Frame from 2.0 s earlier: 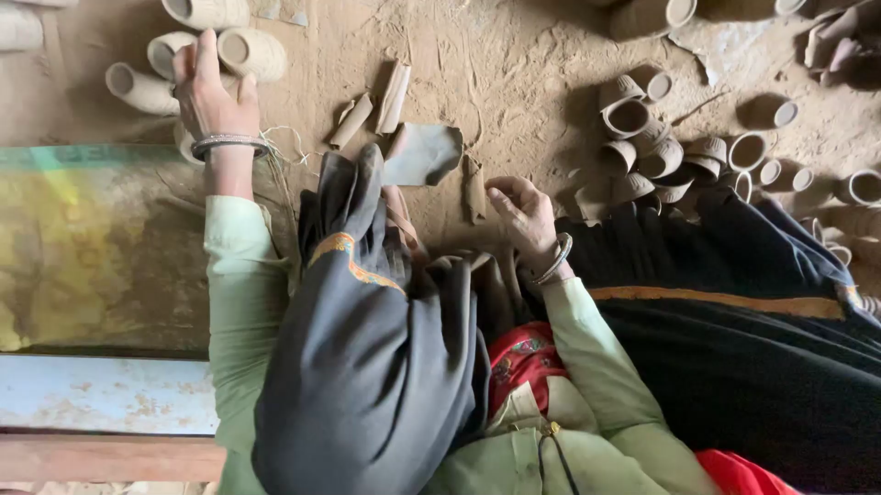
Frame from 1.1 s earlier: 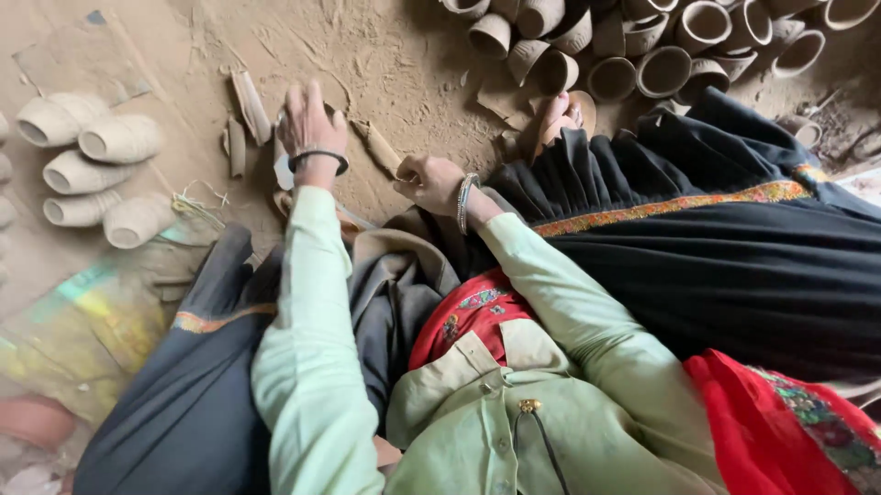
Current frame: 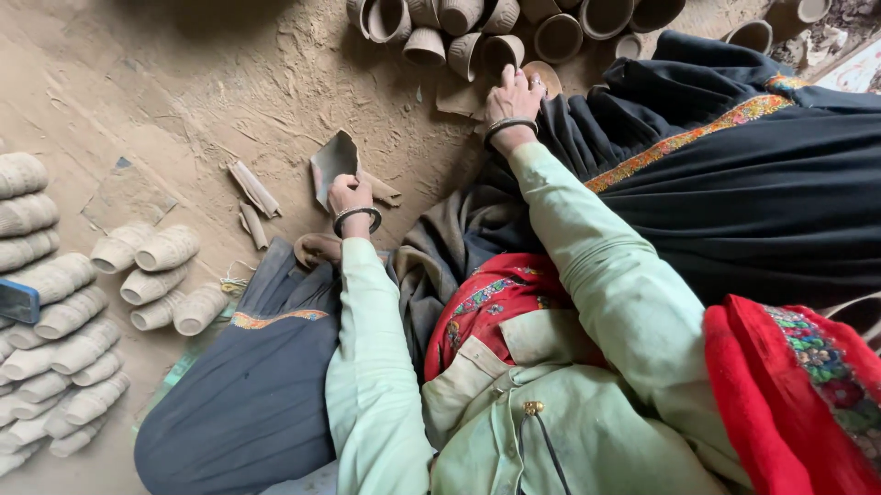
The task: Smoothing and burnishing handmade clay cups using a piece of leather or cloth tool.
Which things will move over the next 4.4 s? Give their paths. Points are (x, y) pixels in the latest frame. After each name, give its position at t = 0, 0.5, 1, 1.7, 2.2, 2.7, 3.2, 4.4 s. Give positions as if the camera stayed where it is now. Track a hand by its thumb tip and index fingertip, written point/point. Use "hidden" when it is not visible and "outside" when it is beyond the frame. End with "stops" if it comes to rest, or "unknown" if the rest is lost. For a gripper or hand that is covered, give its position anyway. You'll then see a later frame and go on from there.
flat leather-like smoothing sheet: (333, 165) (353, 162) (339, 143) (252, 240) (255, 290) (292, 317) (333, 347) (337, 253)
small patterned clay cup: (502, 52) (451, 130) (378, 167) (391, 197) (384, 244) (374, 223) (382, 213) (349, 220)
left hand: (363, 174)/(359, 180) (360, 170)/(356, 181) (315, 171)/(323, 134) (228, 269)/(210, 221) (246, 324)/(219, 273) (385, 304)/(364, 227) (327, 378)/(290, 314) (326, 267)/(289, 197)
right hand: (495, 100)/(497, 99) (449, 135)/(449, 134) (402, 146)/(382, 138) (384, 153)/(354, 216) (359, 202)/(335, 260) (367, 177)/(327, 221) (369, 165)/(333, 212) (346, 171)/(334, 215)

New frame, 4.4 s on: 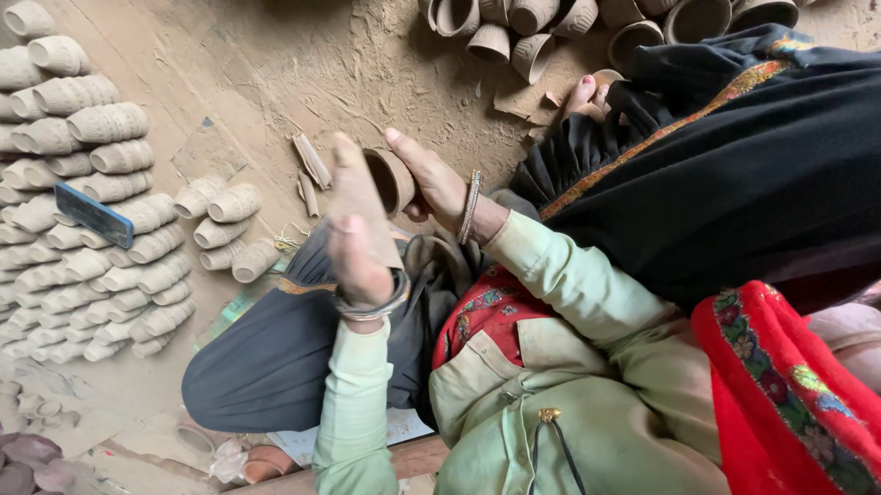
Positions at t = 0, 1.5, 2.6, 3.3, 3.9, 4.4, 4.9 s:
flat leather-like smoothing sheet: (363, 206) hidden (359, 145) (352, 150) (391, 175) (377, 157) (416, 229)
small patterned clay cup: (390, 182) hidden hidden hidden (408, 200) hidden hidden
left hand: (357, 221)/(334, 151) (421, 209)/(415, 157) (399, 171)/(392, 120) (402, 184)/(388, 128) (379, 154)/(378, 113) (407, 151)/(413, 108) (476, 235)/(482, 186)
right hand: (396, 134)/(379, 176) (411, 199)/(403, 177) (403, 193)/(392, 184) (391, 196)/(383, 184) (396, 199)/(431, 183) (414, 178)/(420, 179) (420, 194)/(409, 175)

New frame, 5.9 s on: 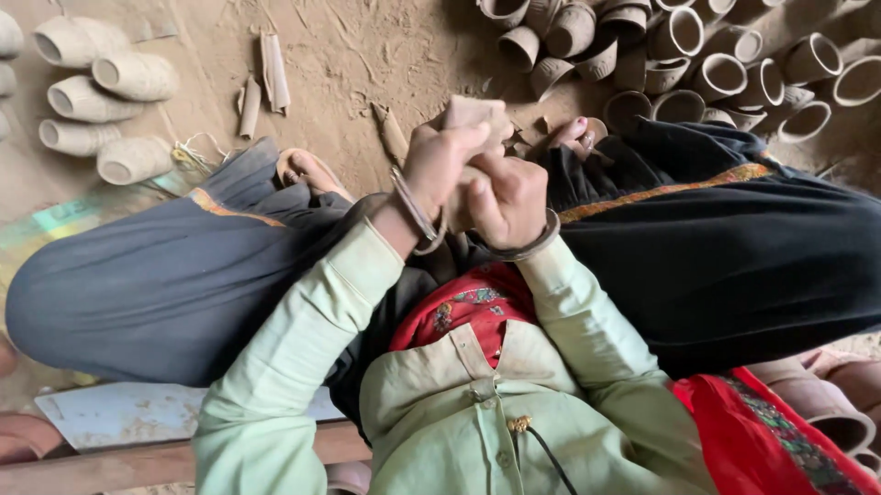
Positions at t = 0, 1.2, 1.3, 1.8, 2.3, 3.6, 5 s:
flat leather-like smoothing sheet: (472, 138) (406, 152) (450, 209) (460, 152) (498, 227) (438, 195) (479, 176)
small patterned clay cup: hidden (487, 183) hidden hidden hidden (486, 165) (492, 140)
left hand: (482, 121)/(499, 104) (450, 159)/(450, 76) (519, 243)/(560, 202) (476, 140)/(483, 106) (547, 277)/(571, 245) (504, 187)/(496, 152) (500, 182)/(494, 168)
right hand: (478, 173)/(470, 164) (497, 132)/(455, 182) (489, 133)/(455, 185) (488, 169)/(477, 171) (495, 188)/(510, 186) (511, 127)/(483, 143) (510, 113)/(488, 123)

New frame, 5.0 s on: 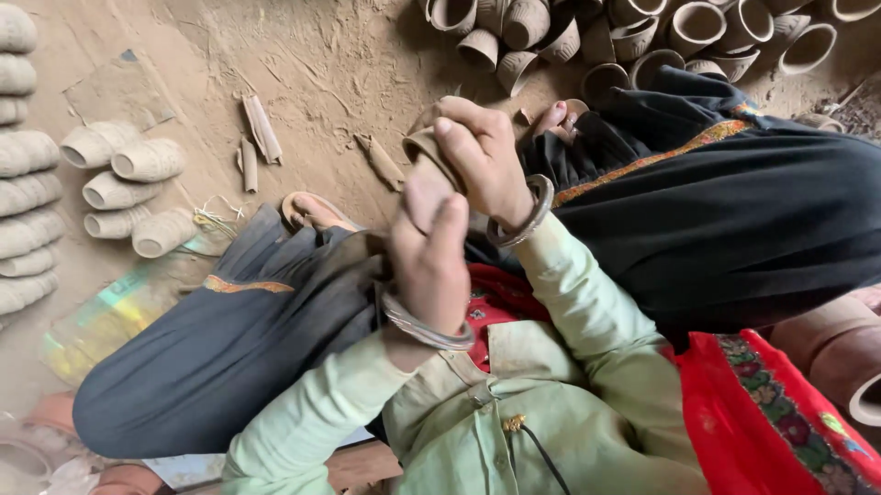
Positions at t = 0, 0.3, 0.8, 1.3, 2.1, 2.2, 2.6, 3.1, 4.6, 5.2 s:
flat leather-like smoothing sheet: (428, 195) (365, 142) (434, 193) (407, 205) (412, 190) (427, 205) (365, 135) (334, 178) (360, 148) (320, 166)
small patterned clay cup: (434, 157) (458, 165) (448, 150) (452, 171) (438, 156) (445, 158) (464, 159) (505, 149) (480, 120) (453, 146)
left hand: (449, 198)/(443, 183) (418, 197)/(450, 167) (454, 209)/(445, 176) (465, 222)/(470, 183) (457, 195)/(445, 160) (457, 195)/(453, 167) (427, 204)/(463, 181) (318, 181)/(335, 118) (329, 158)/(362, 109) (305, 204)/(300, 141)
right hand: (442, 128)/(427, 140) (457, 114)/(440, 144) (479, 112)/(443, 124) (461, 127)/(439, 151) (457, 121)/(440, 137) (454, 125)/(438, 132) (461, 133)/(453, 135) (520, 96)/(463, 122) (471, 162)/(452, 94) (484, 88)/(410, 125)

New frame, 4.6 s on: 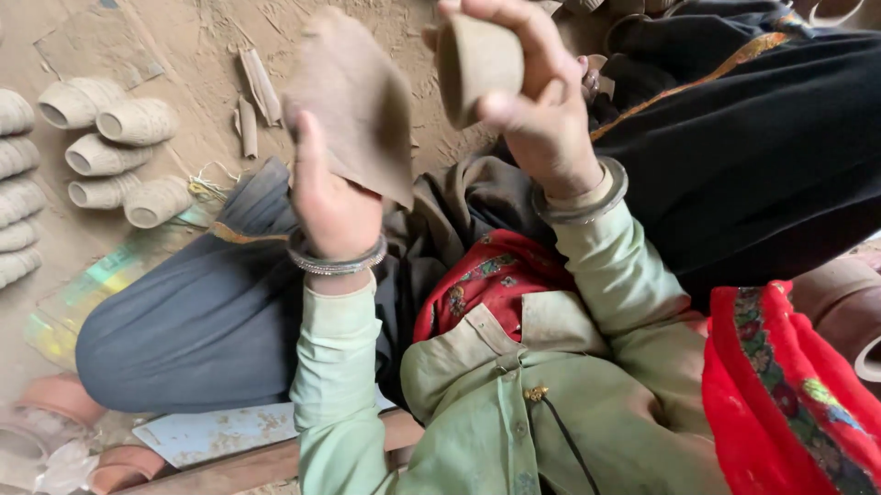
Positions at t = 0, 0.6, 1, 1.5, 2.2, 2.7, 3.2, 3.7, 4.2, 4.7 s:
flat leather-like smoothing sheet: (351, 110) (309, 130) (346, 125) (354, 139) (405, 65) (428, 122) (456, 99) (337, 111) (372, 53) (404, 131)
small patterned clay cup: (479, 69) (450, 105) (465, 83) (432, 89) (423, 150) (441, 128) (481, 104) (472, 99) stops
left hand: (318, 121)/(351, 67) (294, 171)/(286, 104) (333, 162)/(310, 94) (339, 167)/(320, 108) (376, 114)/(406, 58) (371, 80)/(424, 14) (406, 107)/(443, 37) (340, 173)/(367, 55) (425, 63)/outside (485, 105)/outside
right hand: (471, 117)/(448, 41) (482, 40)/(403, 83) (472, 30)/(413, 72) (464, 54)/(404, 53) (434, 214)/(416, 84) (449, 175)/(410, 79) (454, 163)/(466, 55) (512, 163)/(489, 108) (503, 144)/(485, 99) (506, 116)/(488, 82)

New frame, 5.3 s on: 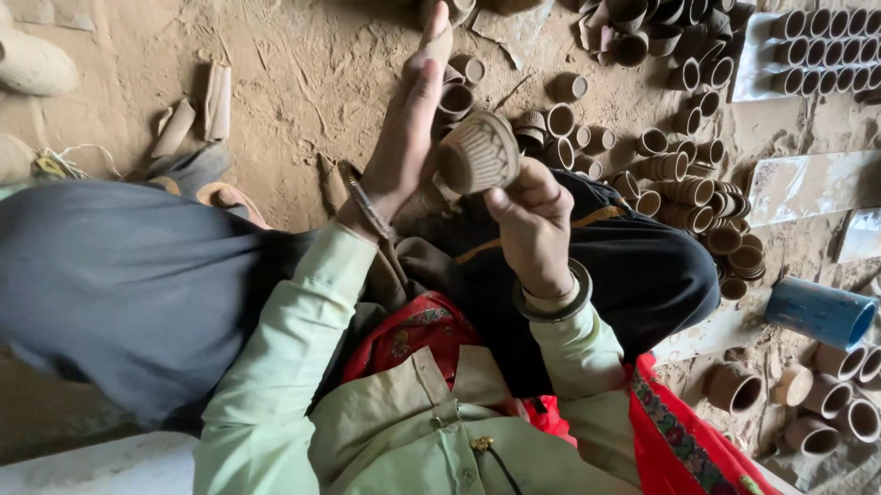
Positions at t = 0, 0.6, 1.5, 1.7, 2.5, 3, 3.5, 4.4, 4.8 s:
flat leather-like smoothing sheet: (429, 66) (451, 152) (446, 152) (445, 152) (420, 140) (426, 124) (437, 117) (441, 117) (443, 111)
small patterned clay cup: (478, 154) (525, 141) (463, 161) (515, 133) (496, 148) (492, 151) (498, 145) (495, 133) (482, 153)
left hand: (439, 79)/(447, 28) (516, 177)/(519, 110) (456, 114)/(474, 45) (504, 175)/(520, 105) (500, 154)/(514, 90) (475, 117)/(480, 48) (407, 80)/(432, 38) (427, 110)/(448, 63) (423, 107)/(451, 61)
right hand: (492, 187)/(491, 164) (493, 178)/(495, 150) (467, 190)/(467, 169) (475, 180)/(477, 162) (475, 184)/(477, 153) (475, 189)/(479, 162) (515, 185)/(503, 145) (533, 149)/(507, 126) (504, 179)/(486, 144)

